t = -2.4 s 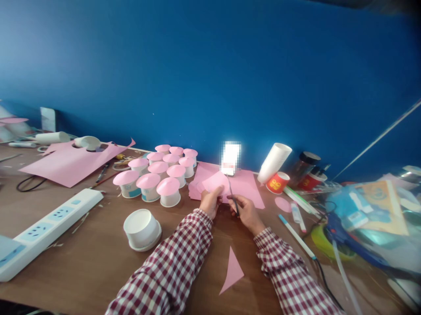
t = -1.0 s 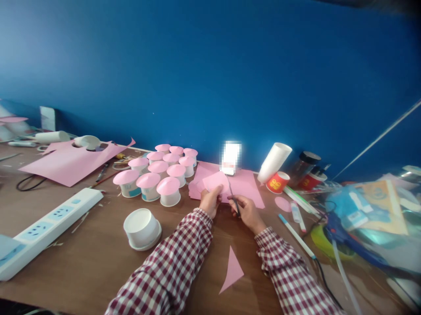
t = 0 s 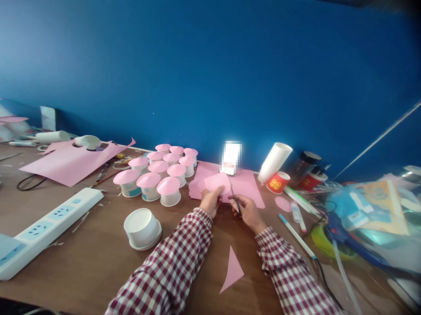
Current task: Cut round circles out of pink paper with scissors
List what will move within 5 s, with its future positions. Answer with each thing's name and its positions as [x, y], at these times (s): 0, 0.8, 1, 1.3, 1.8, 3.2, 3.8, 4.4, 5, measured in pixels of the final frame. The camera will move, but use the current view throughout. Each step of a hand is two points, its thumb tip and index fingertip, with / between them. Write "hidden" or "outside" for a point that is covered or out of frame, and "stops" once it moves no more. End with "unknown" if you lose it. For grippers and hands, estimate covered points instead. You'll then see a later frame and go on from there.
dark-handled scissors: [235, 199] [236, 200] [236, 200] [236, 200] [236, 200] [239, 192] stops
right hand: [230, 200]/[228, 199] [230, 200]/[228, 200] [230, 200]/[228, 200] [230, 200]/[228, 200] [230, 199]/[229, 200] [235, 197]/[240, 193] [236, 194]/[236, 188] [236, 194]/[236, 187] [233, 197]/[231, 190]

